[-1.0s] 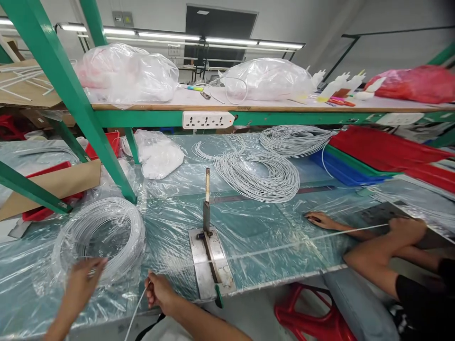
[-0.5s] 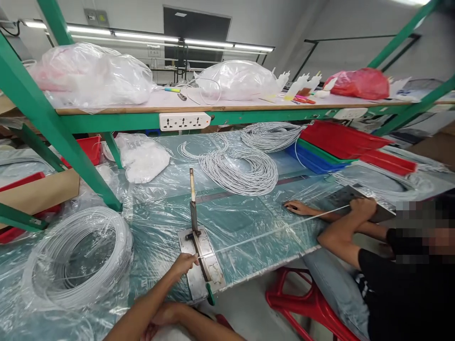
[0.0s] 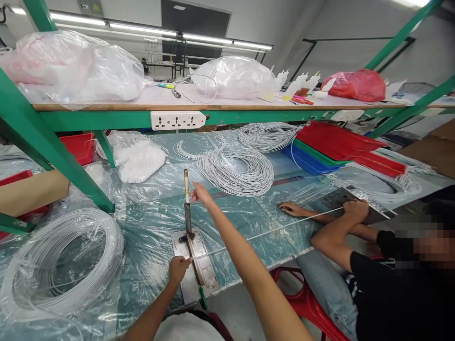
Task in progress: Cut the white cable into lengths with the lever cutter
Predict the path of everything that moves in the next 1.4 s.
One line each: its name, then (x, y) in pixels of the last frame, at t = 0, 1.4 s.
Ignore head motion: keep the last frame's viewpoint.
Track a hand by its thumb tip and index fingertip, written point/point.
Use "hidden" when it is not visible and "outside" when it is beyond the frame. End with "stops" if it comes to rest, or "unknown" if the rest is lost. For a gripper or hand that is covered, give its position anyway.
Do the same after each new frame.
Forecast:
cutter lever with wooden handle: (188, 203) (212, 278)
right hand: (194, 182)/(187, 186) (215, 308)/(212, 298)

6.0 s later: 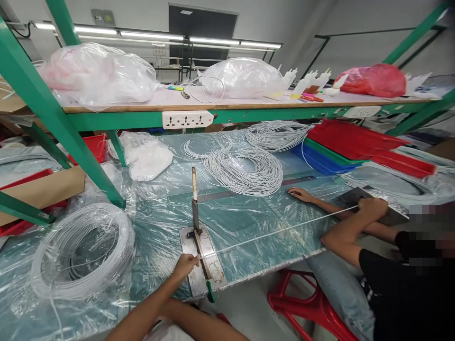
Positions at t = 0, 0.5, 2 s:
cutter lever with wooden handle: (195, 200) (195, 200) (216, 271)

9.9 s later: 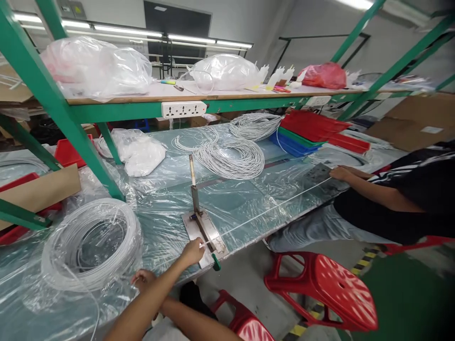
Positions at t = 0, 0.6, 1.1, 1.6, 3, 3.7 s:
white cable: (203, 245) (198, 235) (205, 231) (205, 232) (206, 232) (202, 231)
cutter lever with wooden handle: (194, 186) (194, 186) (194, 186) (197, 185) (223, 245) (198, 187)
left hand: (202, 247)/(204, 246) (204, 232)/(200, 238) (208, 230)/(204, 237) (205, 231)/(204, 237) (208, 231)/(205, 237) (204, 228)/(206, 234)
right hand: (131, 276)/(132, 287) (202, 222)/(195, 225) (202, 158)/(198, 160) (201, 150)/(192, 162) (235, 262)/(232, 265) (196, 171)/(196, 165)

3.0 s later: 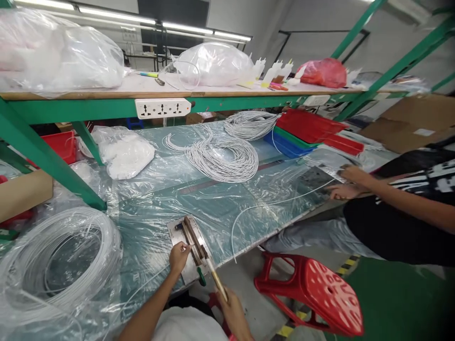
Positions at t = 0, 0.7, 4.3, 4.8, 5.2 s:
white cable: (188, 247) (177, 255) (121, 305) (190, 254) (189, 248)
cutter lever with wooden handle: (208, 259) (181, 195) stops
left hand: (191, 245)/(187, 253) (179, 252)/(183, 257) unknown
right hand: (215, 288)/(213, 287) (176, 181)/(177, 174) (122, 295)/(112, 317) unknown

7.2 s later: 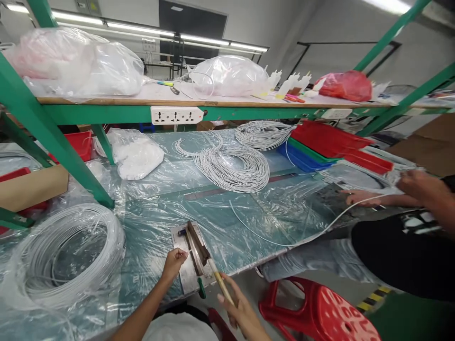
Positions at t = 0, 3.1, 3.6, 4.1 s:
white cable: (185, 253) (146, 290) (180, 265) (187, 254)
cutter lever with wooden handle: (210, 260) (186, 197) stops
right hand: (220, 292)/(218, 276) (150, 274)/(140, 292) (127, 280)/(134, 301) (186, 241)/(186, 246)

